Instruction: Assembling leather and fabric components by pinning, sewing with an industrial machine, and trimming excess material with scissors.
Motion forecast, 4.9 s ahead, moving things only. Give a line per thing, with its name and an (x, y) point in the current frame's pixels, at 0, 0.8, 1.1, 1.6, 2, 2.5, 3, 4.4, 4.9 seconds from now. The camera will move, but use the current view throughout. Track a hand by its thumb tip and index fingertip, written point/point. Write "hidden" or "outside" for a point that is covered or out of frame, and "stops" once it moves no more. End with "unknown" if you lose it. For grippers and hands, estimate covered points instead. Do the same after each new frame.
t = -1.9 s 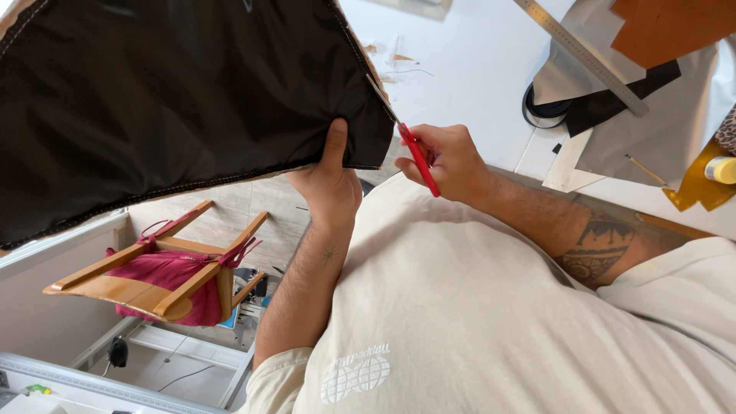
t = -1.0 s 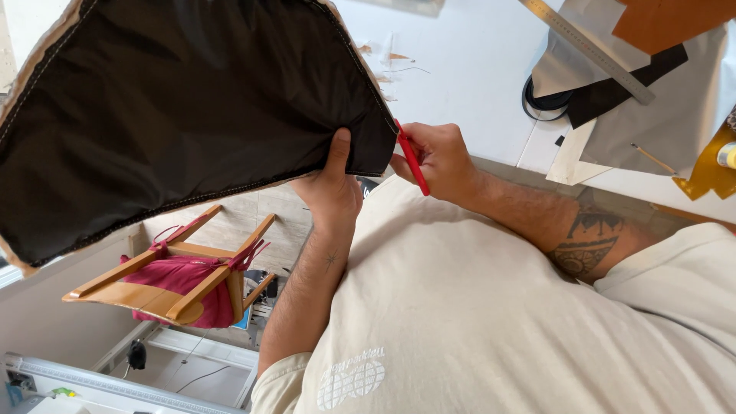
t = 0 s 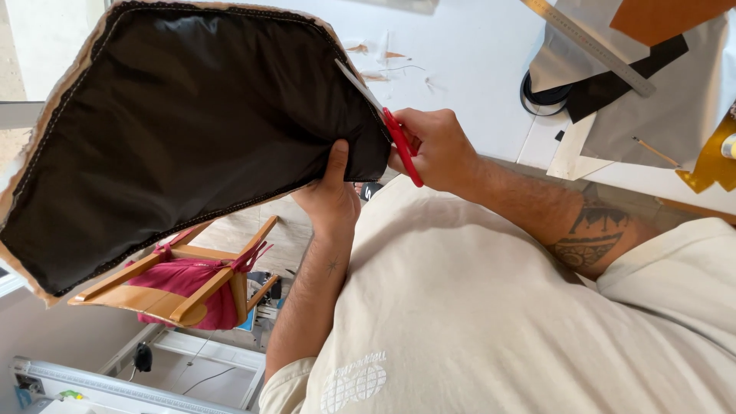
black lined fabric panel: (195, 127) (218, 96) (238, 118) (192, 165) (190, 244) (305, 166) (387, 131) (287, 80) (314, 78)
red-handled scissors: (386, 118) (462, 73) (486, 91) (504, 90) (504, 90) (504, 90) (504, 90) (504, 90) (504, 83)
small fabric trimmings: (370, 67) (370, 67) (370, 67) (370, 67) (342, 56) hidden hidden hidden hidden
left hand: (338, 148)/(298, 128) (330, 149)/(299, 125) (323, 160)/(293, 143) (279, 180)/(244, 183) (266, 244)/(236, 253) (293, 219)/(274, 184) (333, 185)/(325, 133) (294, 95)/(282, 89) (357, 131)/(348, 126)
right hand: (388, 155)/(387, 128) (447, 102)/(466, 89) (491, 114)/(500, 96) (449, 107)/(465, 74) (367, 85)/(383, 43) (347, 101)/(345, 79) (434, 86)/(433, 83) outside (506, 97)/(515, 79)

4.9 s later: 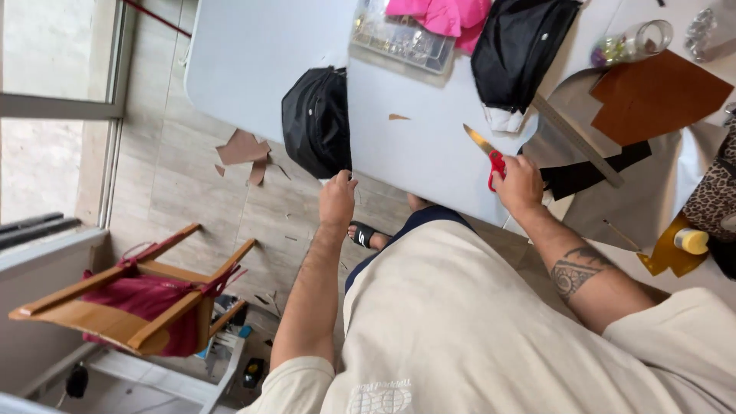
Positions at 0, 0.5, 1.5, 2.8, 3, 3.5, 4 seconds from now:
black lined fabric panel: (317, 121) (328, 103) (328, 103) (373, 122) (374, 139) (368, 145) (373, 141)
red-handled scissors: (492, 155) (495, 153) (445, 141) (475, 150) stops
left hand: (356, 181)/(348, 175) (387, 163)/(386, 159) (406, 123)/(410, 123) (370, 175)/(358, 169) (367, 200)/(355, 193) (355, 212)/(339, 211) (370, 173)/(373, 175)
right hand: (495, 171)/(504, 156) (495, 178)/(506, 167) (466, 155)/(459, 132) (406, 142)/(413, 104) (403, 136)/(395, 123) (409, 146)/(396, 138) (403, 145)/(391, 137)

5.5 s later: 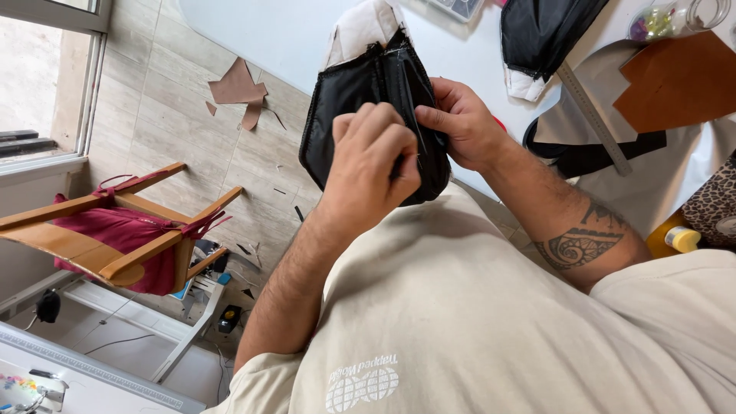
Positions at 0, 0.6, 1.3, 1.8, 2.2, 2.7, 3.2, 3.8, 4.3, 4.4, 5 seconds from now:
black lined fabric panel: (370, 98) (375, 116) (321, 120) (376, 88) (353, 110) (335, 124) (312, 150) (208, 245) (172, 364) (172, 373) outside
roll of black webbing: hidden hidden (550, 142) (550, 142) (550, 142) (550, 142) (548, 131) (326, 141) (171, 262) (143, 275) (71, 406)
steel ruler: (591, 113) (591, 113) (591, 113) (591, 113) (591, 113) (571, 66) (581, 89) hidden hidden hidden hidden
grey and black leather piece: (587, 101) (587, 101) (587, 101) (587, 101) (587, 101) (616, 76) (605, 91) hidden hidden hidden hidden
left hand: (398, 144)/(397, 149) (331, 134)/(303, 82) (300, 139)/(309, 131) (360, 125)/(359, 107) (324, 132)/(320, 117) (306, 153)/(306, 138) (288, 174)/(291, 158) (196, 282)/(199, 270) (177, 394)/(183, 387) (178, 404)/(186, 394) outside
right hand: (418, 110)/(407, 103) (418, 97)/(408, 93) (570, 18)/(578, 34) (435, 137)/(440, 127) (528, 123)/(562, 99) (557, 93)/(574, 72) (531, 150)/(546, 110) (323, 168)/(299, 121) (177, 287)/(142, 272) (154, 294)/(113, 290) outside

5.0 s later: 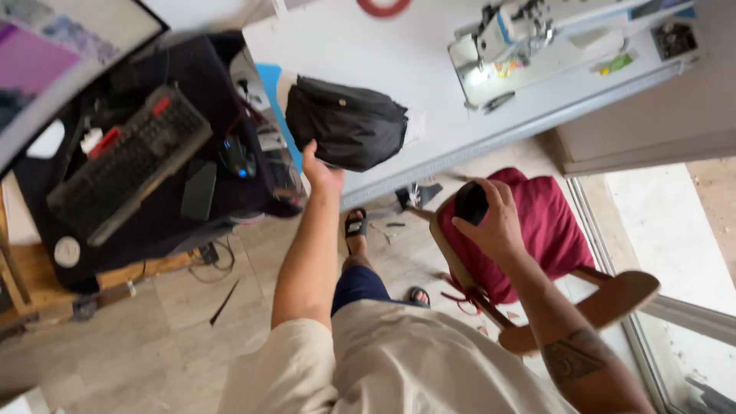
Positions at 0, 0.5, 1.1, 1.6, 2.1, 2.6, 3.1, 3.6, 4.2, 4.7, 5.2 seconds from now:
black lined fabric panel: (345, 124) (357, 96) stops
roll of black webbing: (470, 202) (424, 132) (419, 121) stops
black thread snips: (498, 102) (498, 102) (498, 102) (498, 102) (498, 102) (498, 102) (498, 102) (497, 104) (478, 122) stops
handful of colourful sewing clips: hidden hidden hidden hidden hidden hidden (524, 68) (524, 68) (514, 68) (528, 70) (566, 54)
left hand: (314, 135)/(318, 129) (340, 107)/(321, 120) (332, 202)/(351, 197) (352, 178)/(362, 169) (377, 174)/(382, 159) (527, 126)/(530, 111) (545, 119)/(543, 108) (500, 109)/(503, 103) (528, 121)/(530, 113) (541, 126)/(541, 118) (560, 83)/(542, 49)
right hand: (455, 223)/(476, 178) (414, 98)/(443, 120) (500, 244)/(503, 255) (464, 204)/(474, 204) (518, 87)/(527, 73) (499, 112)/(498, 112) (536, 72)/(534, 58) (517, 85)/(517, 51) (513, 72)/(516, 68) (526, 50)/(526, 52) (574, 31)/(571, 32)

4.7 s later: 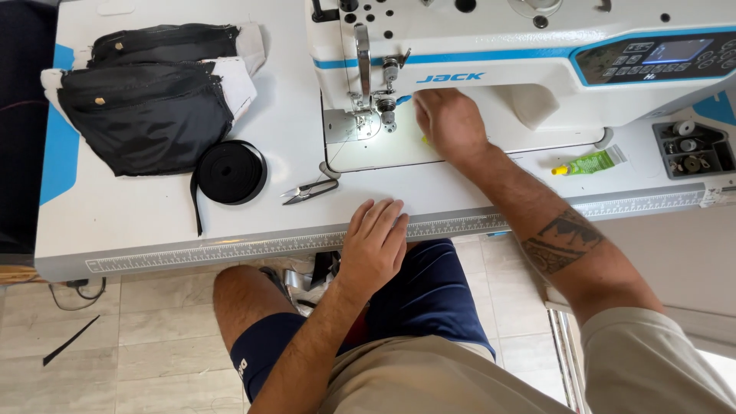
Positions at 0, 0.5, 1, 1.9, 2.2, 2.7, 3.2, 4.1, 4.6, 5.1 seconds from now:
handful of colourful sewing clips: (428, 136) (483, 122) (496, 156) outside hidden hidden hidden outside hidden hidden
left hand: (405, 228)/(407, 214) (468, 166)/(442, 106) (454, 149)/(448, 147) (377, 379)/(384, 355) (350, 331)/(353, 342) unknown
right hand: (424, 104)/(424, 107) (495, 87)/(489, 88) (502, 124)/(498, 117) outside (242, 399)/(275, 403) unknown

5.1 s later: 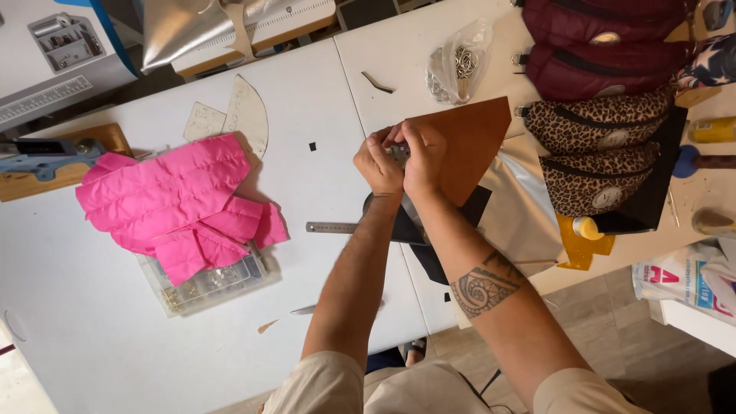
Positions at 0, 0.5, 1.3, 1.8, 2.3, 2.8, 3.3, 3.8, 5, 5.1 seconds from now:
handful of colourful sewing clips: (398, 152) (401, 181) hidden hidden hidden hidden hidden hidden hidden hidden
left hand: (367, 140)/(396, 128) (328, 223)/(334, 197) outside outside outside outside outside outside outside outside
right hand: (398, 122)/(394, 141) (443, 169)/(424, 191) (367, 412)/(377, 405) outside outside outside outside outside outside outside

